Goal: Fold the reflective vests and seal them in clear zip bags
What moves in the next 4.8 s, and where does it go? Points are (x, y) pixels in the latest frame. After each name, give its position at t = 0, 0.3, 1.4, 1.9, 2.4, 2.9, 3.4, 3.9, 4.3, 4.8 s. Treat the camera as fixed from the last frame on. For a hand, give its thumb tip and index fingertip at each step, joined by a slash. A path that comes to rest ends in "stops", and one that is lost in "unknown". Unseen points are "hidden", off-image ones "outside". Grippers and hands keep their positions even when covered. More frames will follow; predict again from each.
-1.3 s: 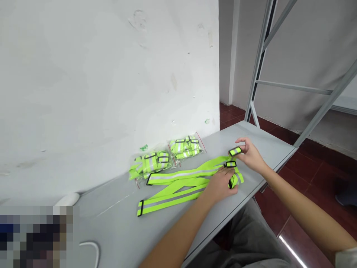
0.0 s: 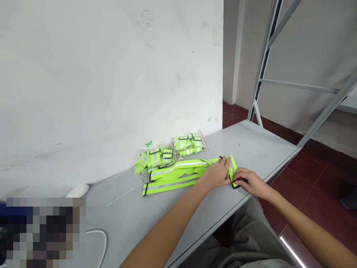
neon yellow reflective strap vest: (190, 174) (190, 174) (192, 172) (193, 169) (196, 174) (196, 181) (193, 183) (195, 183) (198, 180) (204, 175)
left hand: (228, 175)/(230, 157) (228, 179)/(230, 159) (229, 176)/(230, 158) (225, 169)/(230, 159) (228, 172)/(232, 162) (222, 191)/(227, 173) (179, 199)/(189, 189) (153, 209)/(159, 199) (180, 193)/(178, 180) (199, 190)/(194, 182)
right hand: (235, 183)/(233, 182) (233, 187)/(234, 184) (239, 179)/(241, 181) (234, 179)/(236, 182) (236, 169)/(237, 168) (236, 181)/(230, 174) (223, 168)/(224, 163) (222, 161)/(223, 157) (223, 160)/(225, 156) (226, 158)/(229, 152)

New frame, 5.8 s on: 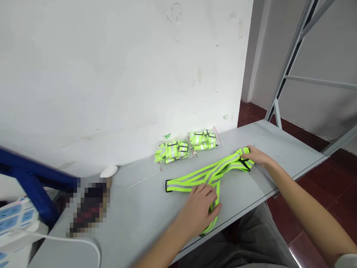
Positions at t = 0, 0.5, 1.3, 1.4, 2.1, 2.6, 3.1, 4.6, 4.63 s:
neon yellow reflective strap vest: (212, 175) (212, 177) (218, 167) (217, 166) (207, 171) (206, 169) (208, 173) (203, 184) (204, 184)
left hand: (217, 203)/(216, 200) (177, 207)/(188, 188) (223, 172)/(220, 160) (222, 171)/(220, 160) (240, 178)/(233, 162) (231, 178)/(230, 164) (229, 194)/(226, 174) (210, 185)/(214, 174) (215, 192)/(215, 175)
right hand: (241, 157)/(243, 152) (241, 154)/(241, 151) (242, 157)/(244, 151) (243, 158)/(244, 151) (236, 161)/(233, 147) (230, 179)/(230, 156) (231, 207)/(224, 172) (217, 183)/(205, 175) (218, 183)/(206, 174)

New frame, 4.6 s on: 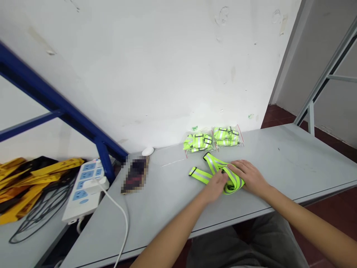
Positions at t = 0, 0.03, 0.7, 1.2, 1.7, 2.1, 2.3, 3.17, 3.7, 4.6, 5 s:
neon yellow reflective strap vest: (224, 175) (225, 174) (230, 183) (227, 174) (228, 170) (229, 170) (229, 170) (225, 171) (224, 173) (229, 172) (230, 172)
left hand: (232, 176)/(235, 168) (237, 182)/(236, 168) (227, 180)/(239, 172) (216, 161)/(230, 157) (225, 170)/(224, 168) (224, 169)/(223, 166) (222, 168)/(221, 166) (222, 171)/(225, 165) (220, 194)/(226, 175) (230, 185)/(231, 168) (223, 181)/(232, 171)
right hand: (237, 177)/(227, 167) (237, 177)/(228, 166) (236, 202)/(227, 184) (230, 197)/(224, 185) (226, 173)/(228, 166) (241, 166)/(241, 169) (235, 169)/(235, 167) (219, 187)/(222, 168) (219, 189)/(223, 170) (237, 167)/(231, 158) (232, 161)/(235, 158)

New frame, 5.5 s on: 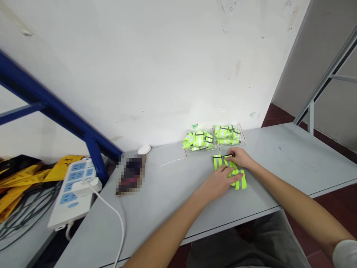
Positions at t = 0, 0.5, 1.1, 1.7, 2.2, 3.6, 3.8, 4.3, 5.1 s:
neon yellow reflective strap vest: (233, 173) (229, 168) (223, 173) (216, 175) (217, 170) (219, 168) (227, 164) (244, 160) (246, 161)
clear zip bag: (169, 153) (169, 153) (169, 153) (169, 153) (169, 153) (165, 154) (179, 155) (218, 160) (213, 159)
left hand: (229, 181)/(242, 175) (226, 175)/(231, 167) (220, 169)/(216, 158) (213, 158)/(211, 159) (215, 160)/(217, 159) (178, 156)/(178, 159) (194, 169)/(195, 171) (231, 174)/(229, 174) (222, 177)/(226, 169)
right hand: (226, 159)/(231, 157) (231, 161)/(229, 161) (232, 169)/(228, 171) (227, 173)/(222, 175) (226, 168)/(220, 170) (227, 169)/(219, 162) (233, 166)/(226, 158) (250, 163)/(245, 154) (251, 167)/(248, 156)

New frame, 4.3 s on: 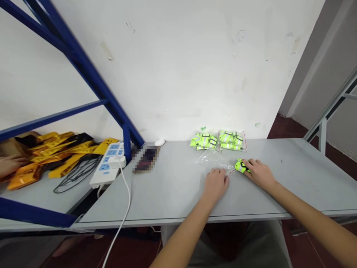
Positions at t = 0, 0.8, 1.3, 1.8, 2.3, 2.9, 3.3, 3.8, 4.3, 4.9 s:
neon yellow reflective strap vest: (241, 166) (243, 167) (232, 180) (230, 175) (231, 167) (225, 166) (228, 166) (213, 163) (221, 163) (221, 166)
clear zip bag: (215, 161) (210, 159) (212, 158) (211, 158) (205, 155) (198, 158) (207, 152) (197, 159) (211, 139) (210, 145)
left hand: (225, 176)/(224, 176) (216, 177)/(222, 170) (222, 173)/(227, 172) (220, 173)/(223, 175) (223, 170)/(227, 170) (224, 173)/(227, 173) (222, 168)/(222, 165) (212, 162)/(218, 161) (213, 162)/(214, 160) (211, 167)/(212, 164)
right hand: (246, 170)/(243, 161) (246, 174)/(245, 163) (237, 186)/(230, 174) (236, 179)/(229, 169) (235, 173)/(228, 160) (228, 172)/(226, 159) (229, 170)/(228, 159) (215, 169)/(214, 156) (223, 158)/(221, 156) (223, 158)/(219, 160)

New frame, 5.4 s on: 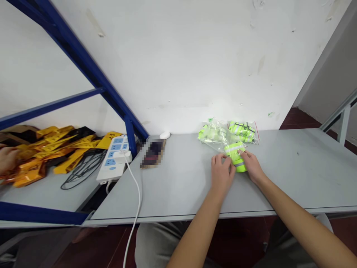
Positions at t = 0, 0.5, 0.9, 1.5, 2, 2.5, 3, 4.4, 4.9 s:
neon yellow reflective strap vest: (237, 156) (231, 161) (233, 160) (230, 159) (228, 160) (221, 156) (221, 157) (228, 157) (232, 154)
clear zip bag: (219, 137) (213, 137) (215, 138) (219, 137) (221, 139) (220, 138) (229, 141) (227, 149) (229, 150)
left hand: (231, 164)/(233, 165) (223, 152)/(229, 150) (231, 158)/(232, 154) (224, 152)/(227, 150) (233, 157)/(228, 153) (220, 152)/(220, 152) (219, 152)/(217, 154) (226, 156)/(224, 162) (236, 168)/(230, 167)
right hand: (239, 150)/(234, 152) (232, 154)/(228, 155) (235, 153)/(231, 152) (235, 152)/(230, 149) (239, 153)/(233, 156) (234, 158)/(231, 161) (233, 164)/(234, 164) (229, 170)/(231, 161) (238, 164)/(240, 163)

